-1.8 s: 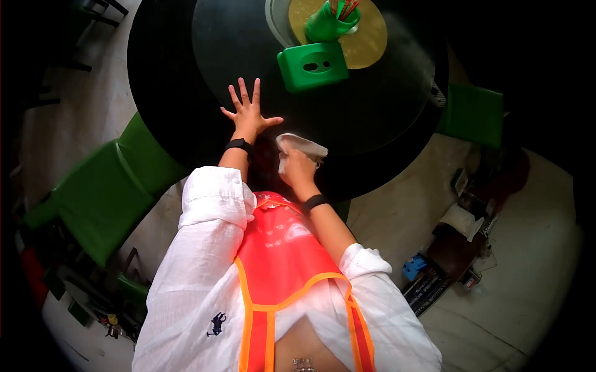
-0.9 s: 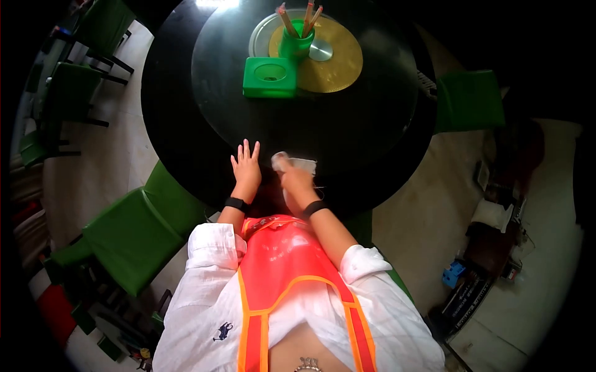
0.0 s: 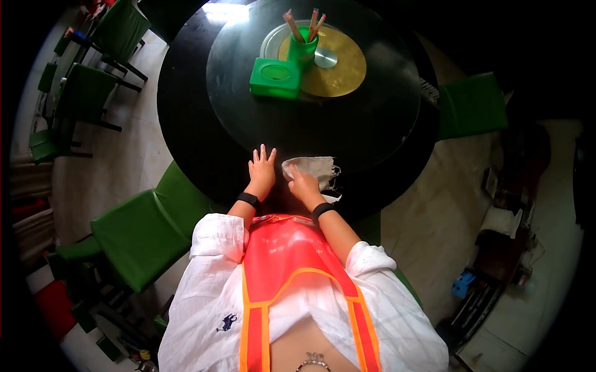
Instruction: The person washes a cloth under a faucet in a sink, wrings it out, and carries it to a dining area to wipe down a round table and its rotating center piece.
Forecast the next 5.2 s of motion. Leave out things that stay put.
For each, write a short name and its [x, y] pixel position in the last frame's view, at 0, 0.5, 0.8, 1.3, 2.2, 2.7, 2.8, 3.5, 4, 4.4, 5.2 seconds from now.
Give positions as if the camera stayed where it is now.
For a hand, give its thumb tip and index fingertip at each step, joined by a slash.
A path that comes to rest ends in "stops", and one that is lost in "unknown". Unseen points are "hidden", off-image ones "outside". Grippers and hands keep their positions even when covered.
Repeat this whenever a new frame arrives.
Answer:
beige cleaning cloth: [314, 173] [336, 179] [345, 177] [311, 164] [358, 168] [325, 163] [342, 168] [313, 166] [366, 156] [308, 148] [318, 137]
round glass turntable with gold center: [314, 70] [311, 70] [310, 69] [307, 69] [309, 68] [312, 69] [314, 69] [318, 69] [312, 68] [305, 64] [295, 66]
left hand: [268, 169]/[274, 150] [272, 174]/[280, 156] [263, 166]/[265, 147] [266, 172]/[274, 150] [255, 158]/[254, 136] [274, 171]/[282, 150] [272, 168]/[279, 147] [281, 167]/[285, 152] [266, 168]/[276, 148] [275, 168]/[282, 149] [234, 164]/[222, 143]
right hand: [294, 182]/[293, 164] [342, 172]/[342, 157] [343, 166]/[349, 153] [296, 169]/[294, 155] [350, 165]/[359, 154] [316, 166]/[320, 146] [339, 164]/[345, 146] [296, 171]/[295, 152] [365, 145]/[367, 133] [286, 154]/[284, 137] [297, 140]/[300, 121]

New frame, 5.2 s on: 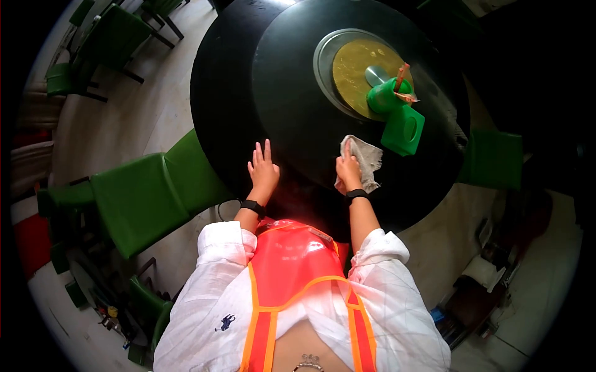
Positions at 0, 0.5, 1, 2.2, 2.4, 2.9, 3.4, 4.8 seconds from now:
beige cleaning cloth: [361, 162] [399, 165] [327, 179] [259, 125] [263, 124] [363, 192] [313, 183] [336, 195]
round glass turntable with gold center: [360, 85] [348, 84] [338, 86] [290, 85] [294, 84] [345, 97] [330, 99] [335, 112]
left hand: [273, 165]/[267, 140] [222, 174]/[207, 163] [208, 184]/[211, 185] [209, 186]/[214, 187] [208, 184]/[213, 186] [214, 187]/[219, 189] [220, 189]/[224, 192] [218, 190]/[225, 192]
right hand: [341, 159]/[349, 140] [384, 158]/[394, 148] [306, 181]/[314, 167] [246, 138]/[243, 122] [253, 144]/[250, 125] [339, 207]/[361, 190] [286, 205]/[301, 179] [309, 209]/[321, 197]

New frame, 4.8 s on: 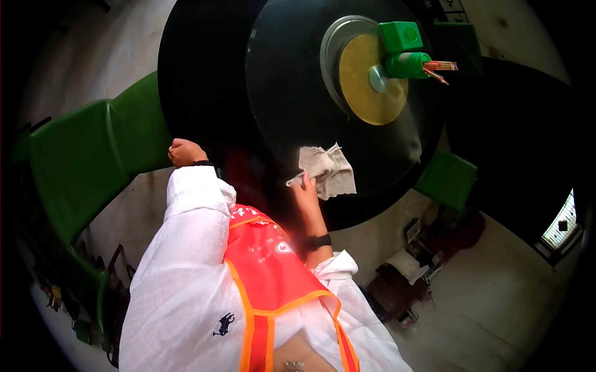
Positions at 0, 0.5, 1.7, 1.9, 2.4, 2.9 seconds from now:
beige cleaning cloth: [327, 170] [338, 125] [352, 131] [329, 154] [336, 138] [328, 156]
left hand: [172, 143]/[178, 148] [176, 146]/[182, 149] [180, 146]/[186, 150] stops
right hand: [293, 183]/[305, 170] [315, 130]/[332, 115] [324, 136]/[347, 120] [309, 155]/[322, 141] [333, 130]/[343, 123] [324, 150]/[334, 137]

